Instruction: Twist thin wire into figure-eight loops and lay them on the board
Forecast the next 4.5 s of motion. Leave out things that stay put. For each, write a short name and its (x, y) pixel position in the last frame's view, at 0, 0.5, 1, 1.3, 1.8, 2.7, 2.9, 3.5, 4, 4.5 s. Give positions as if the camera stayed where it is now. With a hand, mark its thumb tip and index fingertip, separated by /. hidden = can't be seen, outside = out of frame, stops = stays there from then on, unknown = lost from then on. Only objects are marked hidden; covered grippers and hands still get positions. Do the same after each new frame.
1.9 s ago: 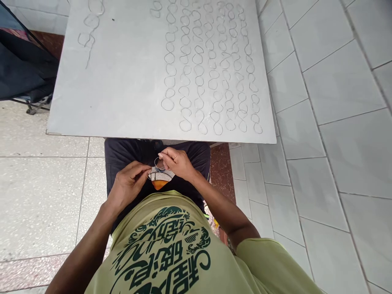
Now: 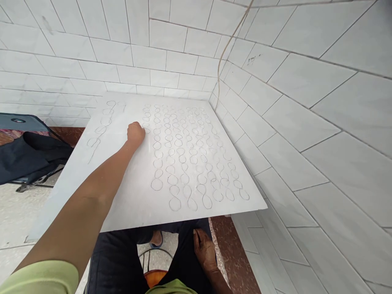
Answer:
thin wire loop: (122, 108) (122, 108) (121, 112) (125, 128) (123, 181) (120, 178) (123, 181) (122, 187) (131, 213) (119, 220)
right hand: (196, 232)/(192, 232) (195, 235)/(190, 233) (189, 228)/(191, 221) (192, 233)/(189, 232) (195, 233)/(191, 233) (195, 232)/(192, 232) (195, 231)/(192, 232) (190, 235)/(187, 239) (154, 250)/(153, 260) (152, 254)/(152, 264)

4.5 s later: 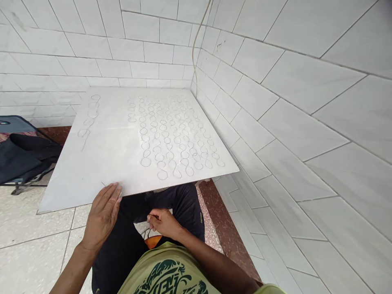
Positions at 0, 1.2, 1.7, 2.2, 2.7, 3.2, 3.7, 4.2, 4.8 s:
thin wire loop: (114, 187) (140, 219) (142, 223) (146, 226) (144, 229) (143, 230) (141, 230) (136, 233) (133, 237)
left hand: (120, 202)/(125, 189) (138, 222)/(141, 217) (147, 229)/(146, 233) (151, 233)/(149, 236) (152, 237)/(152, 240) (149, 236)/(151, 239) (145, 235)/(147, 236) (139, 237)/(137, 238) (138, 243)/(139, 246)
right hand: (147, 218)/(148, 225) (140, 219)/(146, 227) (141, 219)/(144, 221) (141, 219)/(145, 222) (138, 221)/(142, 224) (135, 218)/(141, 222) (136, 219)/(141, 219) (134, 229)/(141, 219) (137, 219)/(138, 222)

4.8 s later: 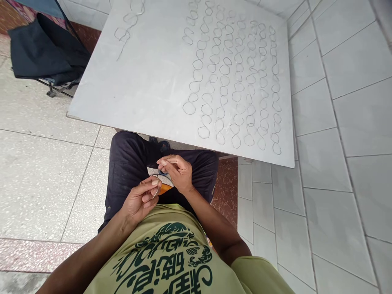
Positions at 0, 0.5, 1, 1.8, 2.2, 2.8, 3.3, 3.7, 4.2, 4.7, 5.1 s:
thin wire loop: (157, 177) (153, 167) (155, 168) (151, 173) (152, 169) (152, 169) (151, 167) (154, 167) (153, 168) (155, 167) (156, 168)
left hand: (159, 184)/(158, 186) (156, 179)/(155, 182) (155, 177)/(155, 181) (151, 176)/(152, 177) (152, 175)/(152, 178) (150, 173)/(150, 176) (150, 172)/(151, 172) (153, 173)/(155, 172) (151, 171)/(151, 173) (149, 167)/(153, 166) (150, 167)/(158, 169)
right hand: (162, 162)/(161, 164) (168, 165)/(166, 149) (163, 162)/(157, 156) (158, 168)/(150, 165) (160, 165)/(154, 163) (160, 167)/(156, 167) (159, 166)/(156, 163) (157, 163)/(156, 160) (159, 162)/(156, 166) (161, 163)/(159, 165) (162, 161)/(159, 163)

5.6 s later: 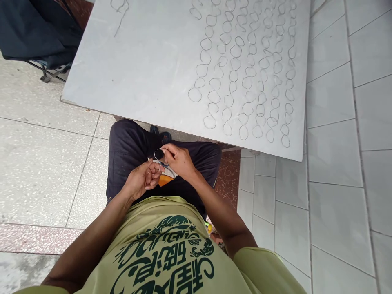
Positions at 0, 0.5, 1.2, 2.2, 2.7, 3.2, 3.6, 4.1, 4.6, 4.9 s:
thin wire loop: (157, 160) (156, 158) (155, 158) (151, 159) (151, 157) (151, 158) (155, 161) (150, 147) (149, 152) (149, 155)
left hand: (155, 160)/(163, 170) (153, 159)/(158, 168) (151, 159)/(157, 166) (140, 155)/(150, 165) (144, 156)/(151, 165) (143, 155)/(149, 166) (147, 158)/(156, 165) (158, 165)/(158, 160) (152, 160)/(152, 159) (153, 161)/(152, 162)
right hand: (164, 150)/(160, 152) (163, 153)/(162, 153) (160, 157)/(162, 161) (156, 154)/(158, 162) (156, 157)/(159, 166) (150, 159)/(154, 166) (160, 155)/(159, 161) (163, 150)/(160, 152) (159, 156)/(158, 157) (159, 160)/(159, 161)

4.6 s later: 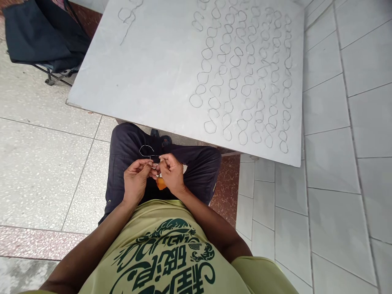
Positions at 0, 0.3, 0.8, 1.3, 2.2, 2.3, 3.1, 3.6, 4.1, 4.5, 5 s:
thin wire loop: (150, 155) (150, 158) (157, 159) (159, 162) (161, 161) (160, 161) (162, 164) (163, 163) (162, 163) (163, 137) (176, 112)
left hand: (153, 163)/(153, 162) (154, 163)/(153, 165) (155, 165)/(155, 165) (159, 173)/(160, 164) (160, 171)/(158, 165) (160, 170)/(159, 168) (158, 172)/(167, 173) (156, 169)/(161, 167) (156, 167)/(158, 166) (156, 145)/(159, 141) (178, 102)/(178, 104)
right hand: (160, 159)/(159, 160) (160, 163)/(159, 164) (169, 157)/(165, 161) (162, 164)/(163, 162) (164, 162)/(164, 163) (166, 159)/(164, 163) (163, 162)/(163, 170) (167, 159)/(163, 166) (161, 167)/(162, 173) (172, 160)/(167, 168) (177, 172)/(175, 178)

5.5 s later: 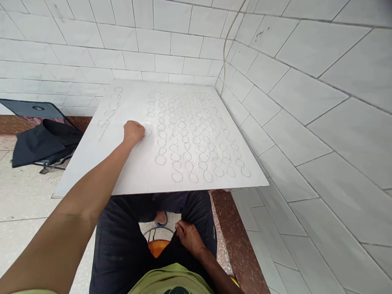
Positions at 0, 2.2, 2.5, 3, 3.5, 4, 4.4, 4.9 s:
thin wire loop: (118, 91) (132, 94) (128, 113) (133, 167) (134, 183) (129, 204) (129, 219) (134, 210)
left hand: (143, 132)/(145, 131) (137, 107)/(135, 103) (131, 131)/(134, 123) (139, 198)/(140, 179) (121, 206)/(140, 194) (116, 215)/(135, 201) (115, 230)/(135, 214) (134, 217)/(137, 207)

